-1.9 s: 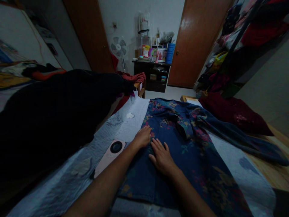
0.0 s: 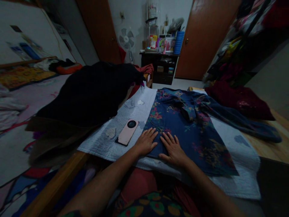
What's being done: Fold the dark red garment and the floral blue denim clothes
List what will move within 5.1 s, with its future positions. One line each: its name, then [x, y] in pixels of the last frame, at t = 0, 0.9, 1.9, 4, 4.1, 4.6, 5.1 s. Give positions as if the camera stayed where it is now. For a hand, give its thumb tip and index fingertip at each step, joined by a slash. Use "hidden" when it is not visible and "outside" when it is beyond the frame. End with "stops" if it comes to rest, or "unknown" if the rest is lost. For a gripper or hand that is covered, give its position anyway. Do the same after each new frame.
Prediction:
left hand: [157, 144]/[158, 133] [156, 143]/[158, 133] [168, 101]/[169, 101] [170, 104]/[172, 104] [170, 104]/[172, 104] [170, 104]/[170, 107] [171, 106]/[171, 103]

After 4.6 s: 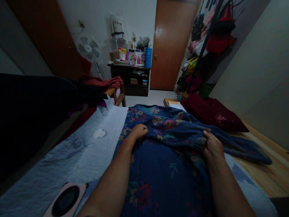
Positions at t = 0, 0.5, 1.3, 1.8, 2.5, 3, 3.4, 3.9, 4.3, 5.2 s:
left hand: [145, 130]/[146, 134] [148, 131]/[147, 126] [151, 134]/[145, 122] [151, 132]/[147, 124] [147, 118]/[148, 116] [151, 121]/[149, 116] [146, 117]/[147, 118] [144, 118]/[147, 112] [144, 113]/[146, 112] [147, 120]/[142, 113]
right hand: [202, 131]/[204, 130] [198, 136]/[199, 130] [201, 131]/[202, 131] [204, 131]/[212, 129] unknown

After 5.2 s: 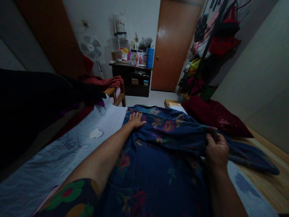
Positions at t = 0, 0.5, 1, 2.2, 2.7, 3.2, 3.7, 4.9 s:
floral blue denim garment: [168, 157] [166, 158] [165, 160] [162, 170] [163, 168] [163, 162] [163, 160] [164, 159]
left hand: [146, 122]/[141, 114] [144, 129]/[143, 124] [137, 117]/[138, 119] [128, 138]/[132, 131] [125, 139]/[129, 131] [133, 136]/[134, 130] stops
right hand: [207, 133]/[207, 132] [198, 130]/[197, 129] [143, 193]/[133, 190] outside [132, 188]/[129, 192] [147, 154]/[149, 144] [148, 145]/[148, 143] [153, 142]/[148, 139]

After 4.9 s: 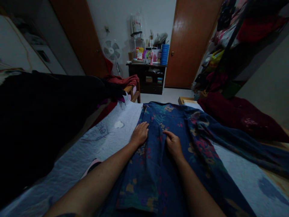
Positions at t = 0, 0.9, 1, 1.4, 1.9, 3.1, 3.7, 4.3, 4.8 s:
floral blue denim garment: [177, 152] [177, 152] [177, 152] [177, 152] [178, 153] [176, 149] [176, 145] stops
left hand: [147, 129]/[149, 124] [149, 129]/[149, 124] [150, 129]/[149, 124] [153, 131]/[149, 124] [151, 129]/[149, 124] [152, 130]/[151, 123] [151, 115]/[150, 109] [150, 113]/[152, 108] [160, 120]/[158, 114]
right hand: [167, 136]/[162, 132] [166, 133]/[166, 134] [166, 133]/[166, 133] [168, 135]/[167, 134] [162, 136]/[162, 131] [154, 143]/[157, 132] unknown

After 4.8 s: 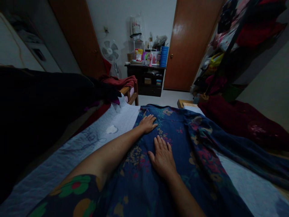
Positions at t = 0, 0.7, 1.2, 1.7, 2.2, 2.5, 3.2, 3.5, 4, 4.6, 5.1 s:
floral blue denim garment: [176, 154] [176, 155] [176, 156] [176, 155] [176, 156] [176, 158] [179, 170] [179, 174] [177, 178] [179, 189] [181, 191]
left hand: [158, 124]/[156, 118] [153, 119]/[153, 114] [154, 128]/[151, 120] [152, 120]/[149, 112] [148, 119]/[150, 114] [150, 131]/[151, 128] [127, 188]/[134, 167] [122, 201]/[130, 178] [119, 198]/[128, 184] outside/[123, 201] outside

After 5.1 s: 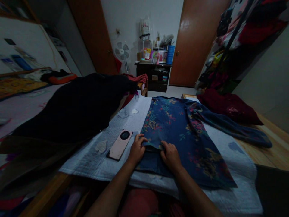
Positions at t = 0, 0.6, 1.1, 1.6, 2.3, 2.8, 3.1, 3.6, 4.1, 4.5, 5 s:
left hand: [143, 146]/[147, 143] [141, 148]/[147, 146] [146, 144]/[147, 146] [144, 144]/[150, 142] [157, 142]/[158, 134] [157, 142]/[157, 133] [153, 140]/[152, 131] [159, 146]/[155, 132] [160, 148]/[155, 132] [160, 147]/[155, 133] [162, 117]/[163, 115]
right hand: [163, 150]/[160, 143] [159, 151]/[158, 151] [161, 151]/[158, 149] [160, 151]/[155, 141] [160, 151]/[159, 153] [162, 147]/[161, 151] [161, 135]/[157, 129] [159, 133]/[161, 125] [157, 123]/[159, 116] [161, 120]/[164, 115] [163, 119]/[165, 115]

